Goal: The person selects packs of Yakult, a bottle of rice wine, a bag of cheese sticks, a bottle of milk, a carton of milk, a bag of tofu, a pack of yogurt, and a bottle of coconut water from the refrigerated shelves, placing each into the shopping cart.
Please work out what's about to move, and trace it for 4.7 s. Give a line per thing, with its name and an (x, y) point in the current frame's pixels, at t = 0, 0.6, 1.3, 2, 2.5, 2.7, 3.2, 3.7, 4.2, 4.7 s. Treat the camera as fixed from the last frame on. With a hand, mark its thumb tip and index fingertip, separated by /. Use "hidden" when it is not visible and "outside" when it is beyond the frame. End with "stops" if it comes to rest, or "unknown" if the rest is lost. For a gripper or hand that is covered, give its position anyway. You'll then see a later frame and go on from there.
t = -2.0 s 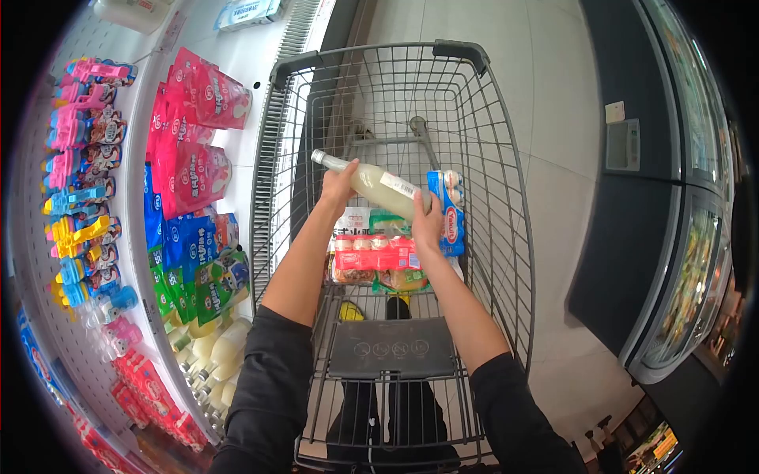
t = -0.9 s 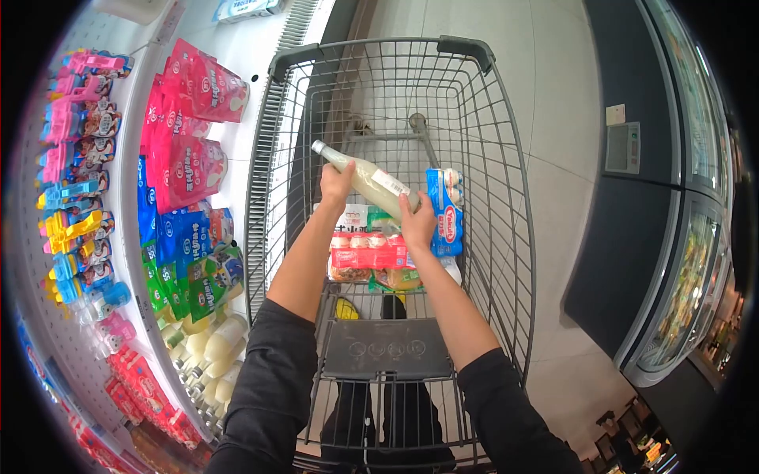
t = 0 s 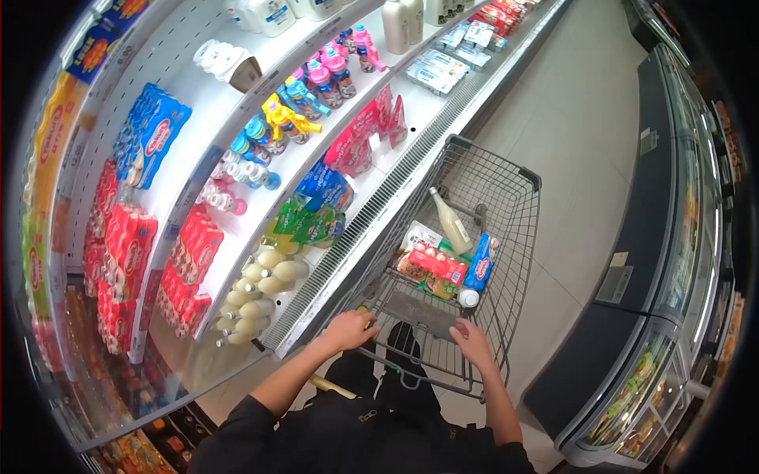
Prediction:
gray wire shopping cart: (445, 267) (443, 278) (468, 242) (489, 193) (498, 175) (510, 155) stops
pink bag of cheese sticks: (389, 116) (389, 116) (389, 116) (389, 116) (389, 116) (389, 116) (389, 116) (394, 111) (404, 86) (402, 93)
left hand: (377, 330)/(372, 321) (370, 323)/(363, 326) (395, 280)/(387, 283) (437, 211)/(431, 212) (455, 183)/(446, 187) (450, 144)/(446, 144) (405, 132)/(398, 128) (402, 118)/(395, 116) (387, 63)/(367, 51) (406, 113)/(399, 108)
right hand: (451, 329)/(457, 321) (443, 348)/(449, 337) (459, 315)/(464, 304) (493, 257)/(493, 252) (501, 212)/(502, 205) (463, 159)/(461, 153) (418, 122)/(416, 128) (425, 121)/(424, 124) (430, 100)/(428, 92) (441, 100)/(450, 89)

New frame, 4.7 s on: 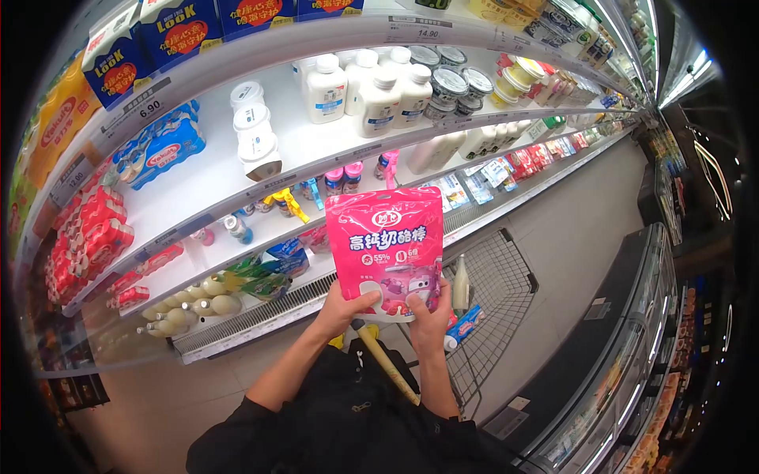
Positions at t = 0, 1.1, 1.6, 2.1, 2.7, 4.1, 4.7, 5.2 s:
gray wire shopping cart: (468, 310) (468, 310) (468, 310) (468, 310) (468, 310) (472, 312) (492, 333) (501, 334)
pink bag of cheese sticks: (387, 252) (460, 282) (427, 284) (450, 286) (488, 326) (526, 286) stops
left hand: (375, 293)/(375, 274) (396, 334)/(369, 253) (380, 342)/(392, 297) (409, 326)/(419, 297) (472, 322)/(473, 316) (433, 342)/(433, 336) (445, 348)/(438, 343) (457, 326)/(444, 321)
right hand: (410, 295)/(427, 277) (427, 361)/(418, 295) (422, 370)/(405, 304) (432, 358)/(439, 313) (491, 348)/(489, 341) (468, 324)/(467, 324) (457, 362)/(453, 365) (479, 356)/(474, 362)

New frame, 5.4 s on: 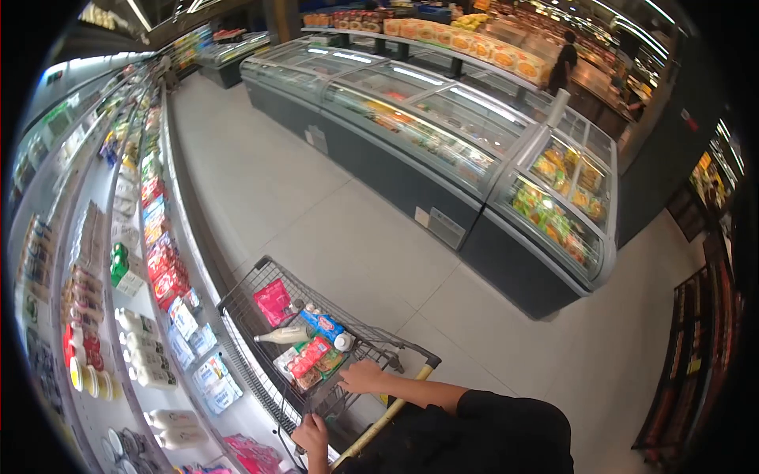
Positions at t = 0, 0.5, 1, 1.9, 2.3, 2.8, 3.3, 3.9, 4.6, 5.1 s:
gray wire shopping cart: (314, 351) (288, 345) (275, 329) (270, 307) (264, 299) (253, 289) (247, 284) (253, 281) stops
white milk bottle with green label: (152, 377) (152, 377) (152, 377) (152, 377) (152, 377) (152, 377) (159, 386) (165, 384) (184, 320) (187, 309)
left hand: (315, 414)/(314, 424) (299, 398)/(299, 406) (280, 373)/(280, 381) (254, 336)/(256, 344) (243, 321)/(245, 329) (214, 320)/(214, 322) (151, 372)/(140, 385) (159, 368)/(142, 377) (133, 320)/(140, 311) (136, 307)/(145, 300)
right hand: (340, 384)/(351, 378) (327, 367)/(334, 362) (305, 341)/(313, 337) (281, 306)/(289, 307) (273, 299)/(279, 298) (238, 303)/(240, 308) (231, 330)/(219, 323) (232, 323)/(221, 317) (176, 308)/(174, 310) (171, 288)/(172, 303)

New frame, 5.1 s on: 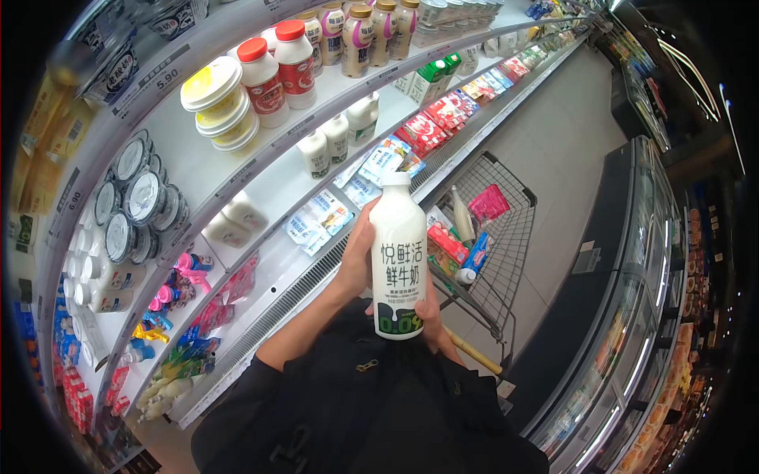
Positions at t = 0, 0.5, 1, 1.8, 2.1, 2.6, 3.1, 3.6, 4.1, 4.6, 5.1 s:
gray wire shopping cart: (457, 249) (457, 249) (457, 249) (457, 249) (457, 249) (457, 249) (457, 249) (457, 249) (457, 249) (457, 249) (470, 230)
white milk bottle with green label: (398, 258) (406, 260) (405, 245) (415, 263) (440, 263) (500, 245) (487, 242) (509, 222) (510, 215) (518, 211) (531, 206)
left hand: (366, 220)/(389, 199) (377, 236)/(410, 240) (406, 245)/(380, 191) (413, 256)/(414, 231) (441, 252)/(439, 236) (508, 252)/(497, 237) (492, 250)/(485, 235) (507, 232)/(506, 217) (494, 257)/(487, 241) (497, 258)/(491, 242) (480, 260)/(470, 255)
right hand: (418, 302)/(399, 254) (440, 298)/(384, 276) (421, 289)/(403, 256) (431, 296)/(403, 275) (443, 298)/(432, 278) (496, 260)/(504, 248) (483, 250)/(487, 242) (501, 228)/(515, 218) (503, 219)/(516, 210) (511, 213)/(526, 210) (506, 263)/(503, 254)

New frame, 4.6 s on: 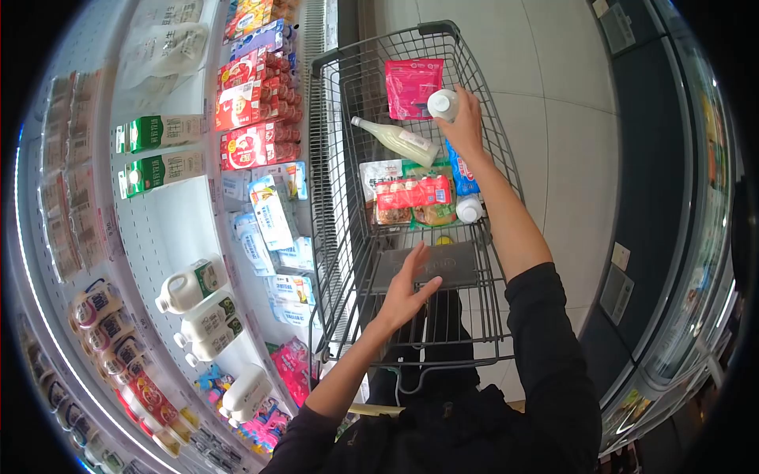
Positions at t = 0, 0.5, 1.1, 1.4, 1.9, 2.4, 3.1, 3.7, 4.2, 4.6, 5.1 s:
gray wire shopping cart: (413, 201) (406, 196) (413, 194) (413, 179) (411, 134) (413, 110) (423, 74) (416, 37) (419, 27) stops
white milk bottle with green label: (444, 107) outside stops
green and white milk carton: (160, 172) (160, 172) (160, 172) (160, 172) (160, 172) (160, 172) (160, 172) (160, 172) (164, 173) (171, 169) (176, 162)
left hand: (439, 281)/(421, 243) (387, 353)/(377, 341) (372, 349)/(365, 355) (368, 333)/(360, 335) (356, 282)/(351, 282) (354, 241)/(352, 241) (350, 159)/(347, 161) (234, 122)/(223, 110) (151, 175)/(131, 192) (155, 177)/(138, 187) (157, 173)/(131, 179)
right hand: (439, 115)/(457, 85) (436, 327)/(432, 292) (427, 344)/(432, 319) (428, 328)/(436, 310) (418, 276)/(426, 268) (419, 232)/(427, 226) (415, 148)/(432, 150) (359, 73)/(356, 68) (277, 57)/(275, 48) (286, 68)/(289, 62) (285, 70)/(289, 63)

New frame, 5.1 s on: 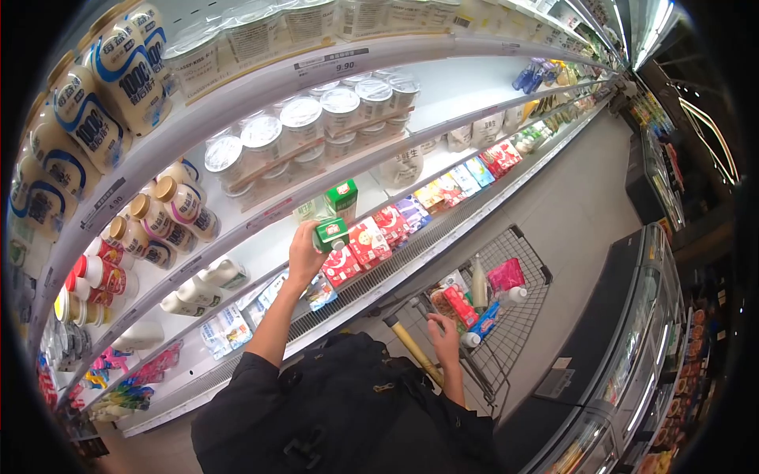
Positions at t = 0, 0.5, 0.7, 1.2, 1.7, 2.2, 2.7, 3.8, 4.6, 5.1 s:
gray wire shopping cart: (468, 310) (479, 309) (479, 309) (479, 309) (479, 309) (479, 309) (479, 309) (479, 309) (479, 309) (486, 307)
green and white milk carton: (330, 237) (414, 295) (421, 298) (433, 302) (458, 309) (450, 322) (505, 317) (502, 321) (522, 322) (521, 321)
left hand: (331, 246)/(320, 223) (414, 279)/(405, 239) (424, 280)/(417, 241) (409, 271)/(433, 251) (448, 298)/(460, 274) (441, 304)/(453, 302) (508, 323)/(503, 303) (491, 331)/(500, 312) (489, 333)/(500, 311) (451, 327)/(443, 316)
right hand: (431, 323)/(433, 317) (398, 341)/(413, 302) (403, 344)/(421, 304) (432, 342)/(433, 306) (487, 327)/(435, 310) (463, 349)/(431, 330) (498, 337)/(508, 323) (500, 331)/(511, 321) (506, 341)/(521, 325) (474, 359)/(472, 356)

